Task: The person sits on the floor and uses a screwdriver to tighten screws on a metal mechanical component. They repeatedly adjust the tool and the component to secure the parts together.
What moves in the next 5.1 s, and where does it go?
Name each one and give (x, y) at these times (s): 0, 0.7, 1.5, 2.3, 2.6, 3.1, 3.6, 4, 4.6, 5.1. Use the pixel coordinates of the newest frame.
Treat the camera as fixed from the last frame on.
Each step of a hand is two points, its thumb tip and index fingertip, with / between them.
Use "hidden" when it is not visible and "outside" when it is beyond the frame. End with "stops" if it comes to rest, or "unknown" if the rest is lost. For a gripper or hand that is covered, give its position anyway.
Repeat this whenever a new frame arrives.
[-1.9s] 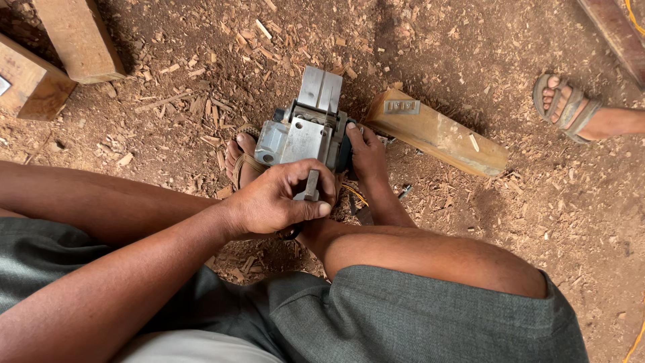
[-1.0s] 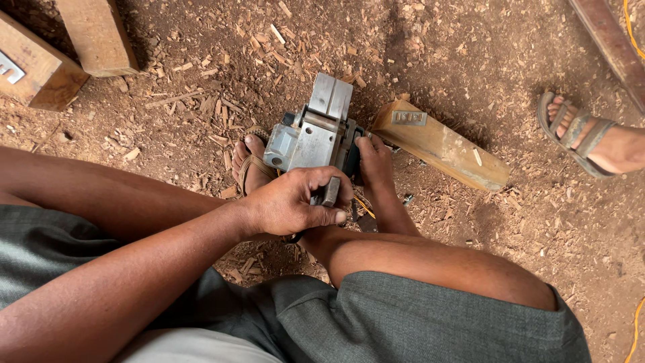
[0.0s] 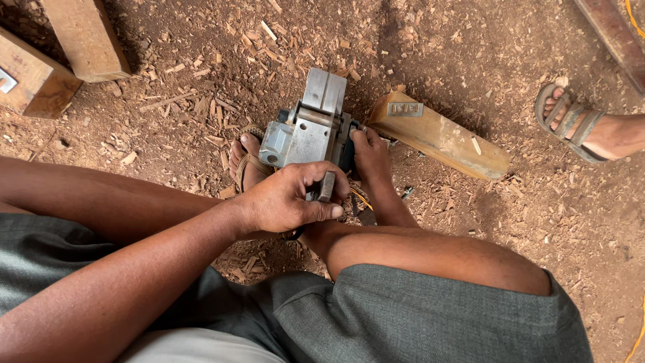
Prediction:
electric hand planer: (311, 140) (316, 145) (316, 144) (316, 145) (316, 144) (311, 150) (314, 152) stops
metal try square: (329, 178) (297, 171) (297, 165) (297, 166) (296, 165) (233, 108) (240, 114) stops
wooden-handled screwdriver: hidden hidden hidden hidden hidden (365, 158) (343, 97) (319, 94) stops
left hand: (340, 214)/(345, 193) (312, 208)/(314, 194) (312, 201)/(317, 187) (311, 201)/(317, 187) (311, 197)/(316, 183) (280, 137)/(292, 116) (280, 146)/(301, 119) (291, 146)/(308, 120) stops
right hand: (356, 132)/(352, 129) (356, 127)/(352, 130) (356, 128)/(353, 131) (354, 133)/(360, 131) (354, 130)/(352, 131) (371, 134)/(364, 140) (346, 83)/(348, 70) (317, 78)/(324, 67) stops

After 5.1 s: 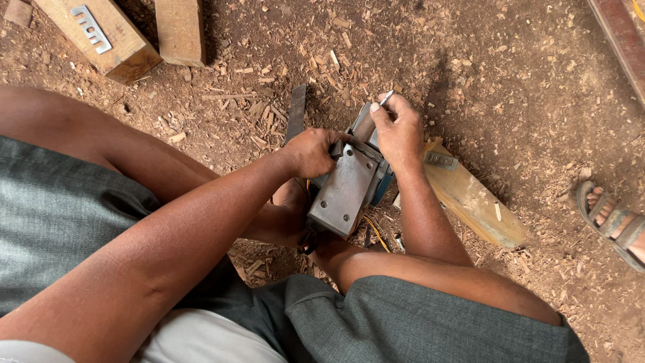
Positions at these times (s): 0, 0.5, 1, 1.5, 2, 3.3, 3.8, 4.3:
metal try square: (295, 121) (296, 115) (328, 171) (338, 191) (337, 185) (338, 183) (289, 117) (289, 118)
wooden-handled screwdriver: (369, 121) (407, 164) hidden hidden hidden hidden (396, 188) (381, 124)
left hand: (328, 163)/(352, 142) (331, 153)/(344, 133) (332, 204)/(333, 193) (335, 227)/(340, 213) (334, 219)/(339, 207) (335, 217)/(342, 206) (324, 161)/(331, 147) (326, 168)/(346, 139)
right hand: (372, 108)/(378, 98) (422, 138)/(418, 131) (393, 160)/(389, 158) (393, 159)/(390, 160) (392, 160)/(392, 159) (392, 163)/(389, 163) (408, 169)/(399, 169) (387, 105)/(390, 96)

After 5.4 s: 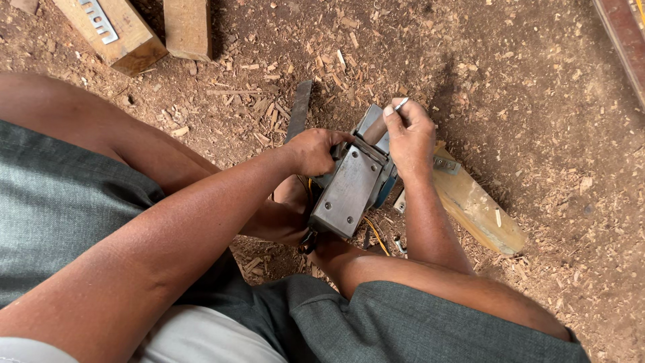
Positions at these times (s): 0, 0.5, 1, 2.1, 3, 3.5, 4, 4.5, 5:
electric hand planer: (355, 175) (355, 175) (353, 172) (354, 168) (354, 170) (353, 168) (351, 164) stops
metal try square: (298, 117) (299, 116) (343, 113) (349, 188) (353, 193) (351, 192) (360, 199) (366, 207) (367, 206)
wooden-handled screwdriver: (380, 125) (402, 141) (386, 205) hidden hidden (387, 208) hidden hidden hidden
left hand: (329, 169)/(354, 142) (331, 167)/(354, 142) (346, 149)/(350, 139) (345, 221)/(344, 210) (350, 224)/(354, 214) (348, 222)/(353, 213) (365, 231)/(359, 217) (366, 235)/(369, 225) (366, 235)/(370, 225)
right hand: (387, 109)/(393, 102) (417, 124)/(416, 115) (395, 168)/(391, 165) (397, 167)/(394, 164) (399, 167)/(394, 167) (396, 171)/(394, 165) (397, 164)/(390, 166) stops

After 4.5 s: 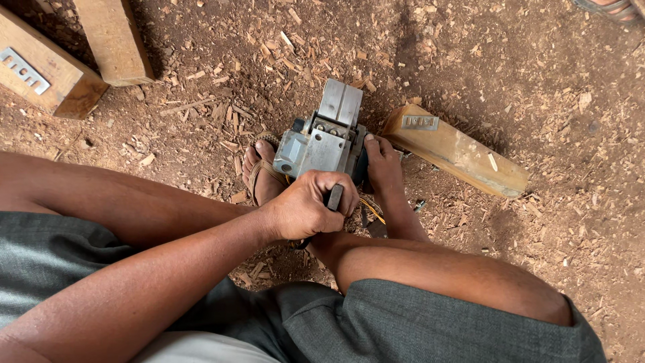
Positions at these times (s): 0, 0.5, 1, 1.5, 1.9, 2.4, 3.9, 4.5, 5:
electric hand planer: (324, 150) (323, 150) (323, 152) (328, 158) stops
metal try square: (336, 194) (337, 192) (339, 192) (238, 111) (244, 121) stops
left hand: (342, 222)/(342, 212) (342, 223)/(344, 212) (344, 223)/(345, 212) (296, 136)/(301, 122) (319, 146)/(312, 114) (325, 149)/(322, 126) (320, 152)/(318, 129) stops
right hand: (370, 138)/(366, 139) (369, 142)/(364, 138) (368, 136)/(366, 138) (371, 139)/(368, 138) (380, 146)/(377, 144) (374, 146)/(372, 148) (374, 149)/(373, 138) (381, 147)/(377, 139) (384, 147)/(377, 139)

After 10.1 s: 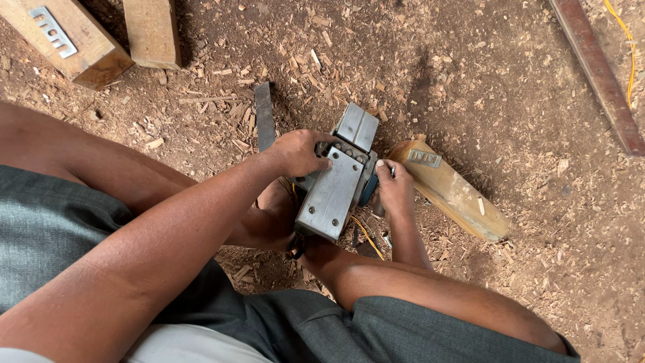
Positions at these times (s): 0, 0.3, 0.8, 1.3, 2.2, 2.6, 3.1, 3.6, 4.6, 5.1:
metal try square: (265, 123) (265, 124) (263, 123) (264, 123) (264, 122) (266, 122) (262, 118) (316, 139) (319, 204) (319, 201)
wooden-handled screwdriver: (380, 204) (402, 167) (364, 153) (362, 154) (350, 148) (343, 142) (394, 160) (367, 208) hidden hidden
left hand: (330, 166)/(330, 142) (330, 169)/(331, 142) (330, 169)/(330, 144) (329, 169)/(330, 145) (331, 168)/(332, 145) (332, 171)/(331, 146) (323, 163)/(317, 134) (332, 165)/(322, 153) (331, 235)/(323, 222) (330, 232)/(322, 219)
right hand: (379, 163)/(378, 164) (380, 159)/(385, 155) (364, 161)/(359, 147) (360, 156)/(360, 149) (352, 149)/(349, 143) (343, 148)/(340, 134) (374, 150)/(382, 145) (374, 168)/(367, 171) (374, 165)/(369, 161) (375, 164)/(379, 162)

